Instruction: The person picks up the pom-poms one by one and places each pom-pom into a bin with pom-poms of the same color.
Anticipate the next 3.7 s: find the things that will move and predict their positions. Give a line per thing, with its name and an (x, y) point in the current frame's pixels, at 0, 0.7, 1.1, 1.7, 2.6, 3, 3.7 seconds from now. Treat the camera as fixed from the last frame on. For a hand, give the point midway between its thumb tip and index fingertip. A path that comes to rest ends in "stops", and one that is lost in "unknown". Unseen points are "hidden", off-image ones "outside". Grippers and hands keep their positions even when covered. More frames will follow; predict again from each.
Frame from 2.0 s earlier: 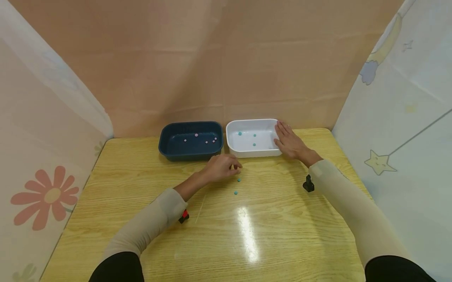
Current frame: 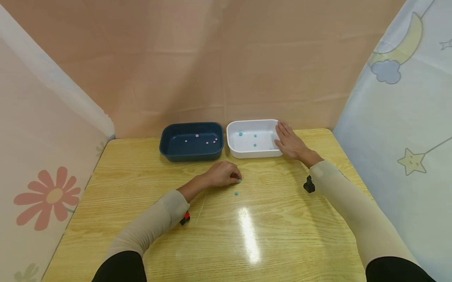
small teal pom-pom: (240, 181) (241, 173) (242, 165) (241, 154) (239, 137) (238, 134) (236, 134)
left hand: (244, 183) (245, 173) (245, 167) (245, 155) (241, 136) (241, 134) (239, 133)

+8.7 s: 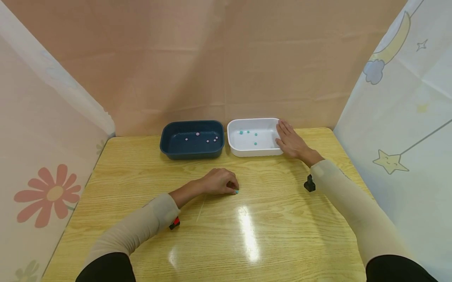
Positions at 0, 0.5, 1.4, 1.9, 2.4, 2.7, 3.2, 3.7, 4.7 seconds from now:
small teal pom-pom: (237, 192) (238, 192) (239, 187) (238, 177) (238, 164) (236, 158) (237, 145) (238, 134) (238, 132)
left hand: (240, 195) (241, 194) (240, 190) (241, 179) (239, 164) (239, 157) (239, 145) (240, 135) (239, 131)

